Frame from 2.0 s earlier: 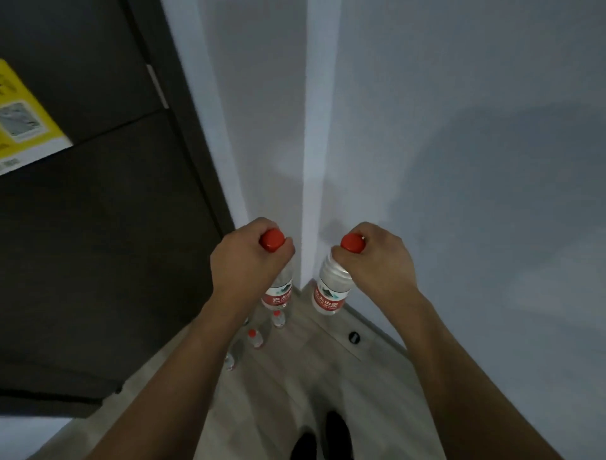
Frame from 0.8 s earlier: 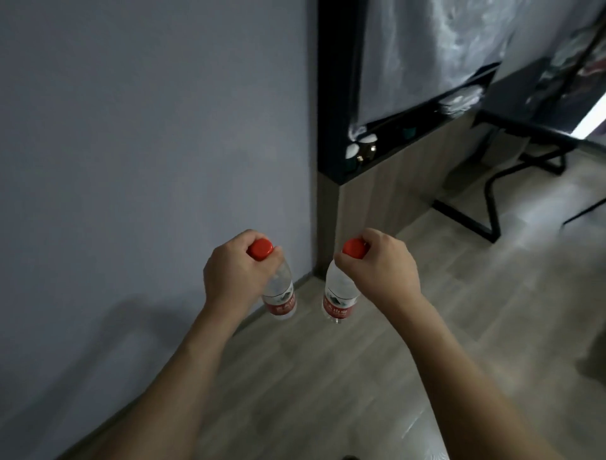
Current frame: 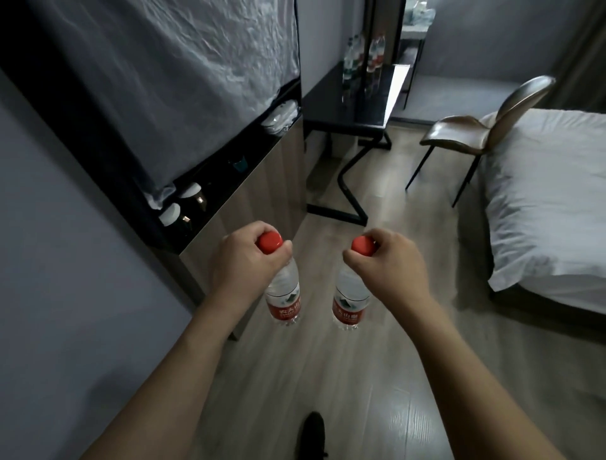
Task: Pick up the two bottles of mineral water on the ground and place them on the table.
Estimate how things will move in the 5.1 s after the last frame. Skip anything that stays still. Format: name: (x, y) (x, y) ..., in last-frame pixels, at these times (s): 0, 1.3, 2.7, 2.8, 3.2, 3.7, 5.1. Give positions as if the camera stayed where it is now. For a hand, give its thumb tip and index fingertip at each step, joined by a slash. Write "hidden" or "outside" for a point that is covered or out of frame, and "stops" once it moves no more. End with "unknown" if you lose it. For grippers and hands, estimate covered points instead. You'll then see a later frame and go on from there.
red-capped water bottle: (282, 287) (346, 166) (380, 109) (383, 107) (394, 100) (398, 93) (387, 79)
red-capped water bottle: (351, 290) (403, 119) (422, 61) (425, 59) (428, 54) (432, 43) (412, 30)
left hand: (289, 241)/(277, 244) (376, 87)/(369, 89) (405, 39)/(401, 41) (408, 38)/(404, 39) (415, 35)/(411, 37) (420, 26)/(416, 29) (405, 20)/(400, 22)
right hand: (348, 251)/(358, 251) (401, 102)/(405, 104) (421, 51)/(425, 53) (425, 49)/(428, 50) (429, 43)/(432, 45) (433, 32)/(436, 34) (410, 25)/(412, 26)

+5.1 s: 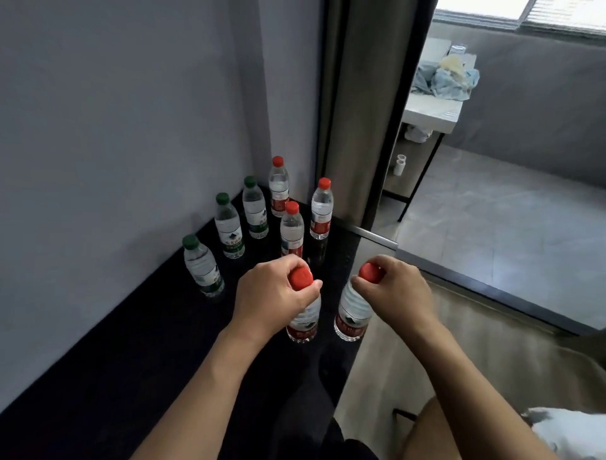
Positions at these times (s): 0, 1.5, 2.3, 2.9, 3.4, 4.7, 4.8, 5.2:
red-capped water bottle: (304, 315) (240, 312) (253, 280) (253, 280) hidden hidden hidden hidden
red-capped water bottle: (355, 308) (268, 236) (265, 250) hidden hidden hidden hidden hidden
left hand: (323, 281)/(306, 278) (248, 262)/(237, 259) (115, 380)/(91, 375) unknown
right hand: (353, 276)/(362, 269) (254, 229)/(259, 221) (161, 314)/(142, 291) outside unknown

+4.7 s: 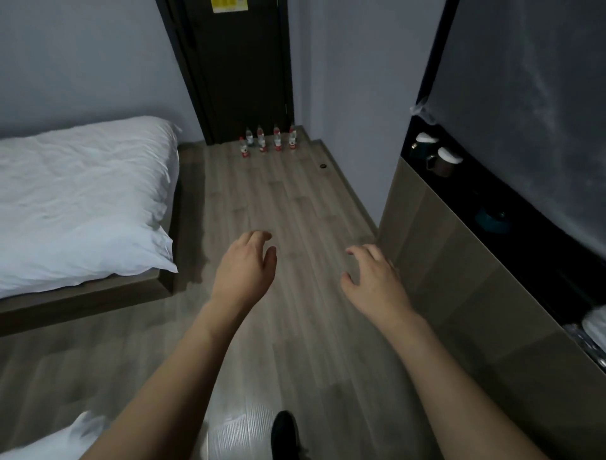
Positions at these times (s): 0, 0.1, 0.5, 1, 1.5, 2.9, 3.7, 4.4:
left hand: (271, 246)/(267, 235) (252, 221)/(249, 212) (220, 175)/(219, 169) (237, 121)/(234, 117) (242, 90)/(240, 87) (250, 45)/(249, 44) (233, 37)/(232, 37) (231, 39)/(230, 40)
right hand: (345, 274)/(348, 251) (322, 247)/(326, 225) (278, 192)/(284, 176) (280, 133)/(283, 125) (277, 99)/(280, 93) (273, 48)/(273, 44) (252, 39)/(253, 37) (247, 43)/(249, 43)

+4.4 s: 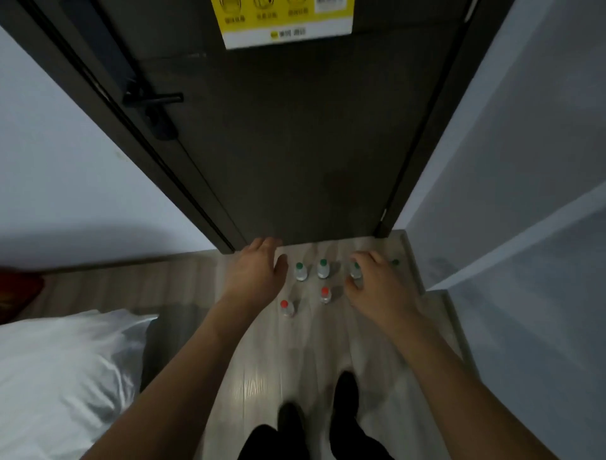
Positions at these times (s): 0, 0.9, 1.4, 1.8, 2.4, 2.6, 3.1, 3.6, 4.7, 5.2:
red-capped water bottle: (287, 307) (288, 313) (292, 314) (294, 313) (293, 271) (294, 238) (345, 201) (420, 221) outside hidden
red-capped water bottle with picture label: (326, 295) (321, 301) (321, 302) (321, 301) (324, 264) (340, 230) (417, 220) (491, 258) outside hidden
left hand: (284, 252)/(280, 240) (292, 305)/(287, 294) (292, 302)/(287, 295) (298, 297)/(293, 291) (294, 256)/(285, 255) (296, 204)/(285, 204) (362, 152)/(347, 151) (462, 184)/(446, 173) unknown
right hand: (345, 276)/(350, 254) (316, 293)/(323, 289) (318, 293)/(323, 288) (314, 292)/(319, 290) (322, 248)/(330, 247) (338, 201)/(351, 203) (431, 162)/(450, 163) (544, 210)/(560, 217) unknown

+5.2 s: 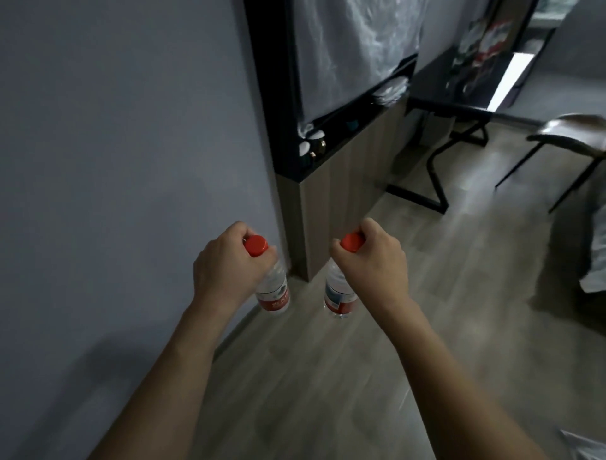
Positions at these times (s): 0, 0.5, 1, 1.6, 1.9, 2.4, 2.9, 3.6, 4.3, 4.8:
red-capped water bottle: (271, 284) (399, 210) (475, 137) (518, 96) (504, 83) (505, 61) (557, 42) (561, 31) (535, 26) (500, 31)
red-capped water bottle with picture label: (341, 285) (441, 243) (507, 180) (536, 140) (521, 120) (524, 99) (567, 82) (570, 67) (531, 59) (489, 55)
left hand: (275, 245)/(255, 248) (415, 173)/(401, 173) (492, 108)/(481, 107) (536, 66)/(526, 66) (520, 57)/(511, 58) (520, 37)/(514, 37) (569, 21)/(564, 20) (573, 13)/(569, 13) (541, 11)/(537, 11) (502, 18)/(500, 17)
right hand: (336, 239)/(355, 246) (467, 183)/(480, 190) (541, 118)/(549, 122) (571, 76)/(580, 81) (549, 63)/(556, 66) (549, 44)/(555, 45) (594, 31)/(601, 32) (591, 22)/(598, 23) (549, 21)/(551, 21) (503, 23)/(505, 22)

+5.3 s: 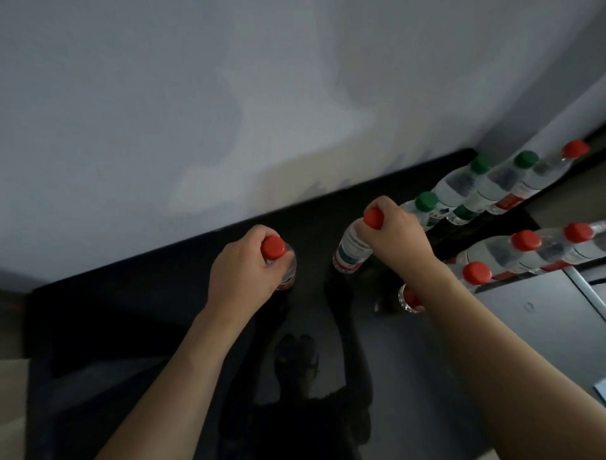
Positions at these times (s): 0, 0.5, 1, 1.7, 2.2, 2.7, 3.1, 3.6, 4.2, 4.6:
left hand: (293, 254)/(282, 243) (269, 257)/(247, 222) (166, 371)/(123, 330) unknown
right hand: (355, 223)/(367, 213) (369, 228)/(382, 194) (297, 312)/(293, 253) outside unknown

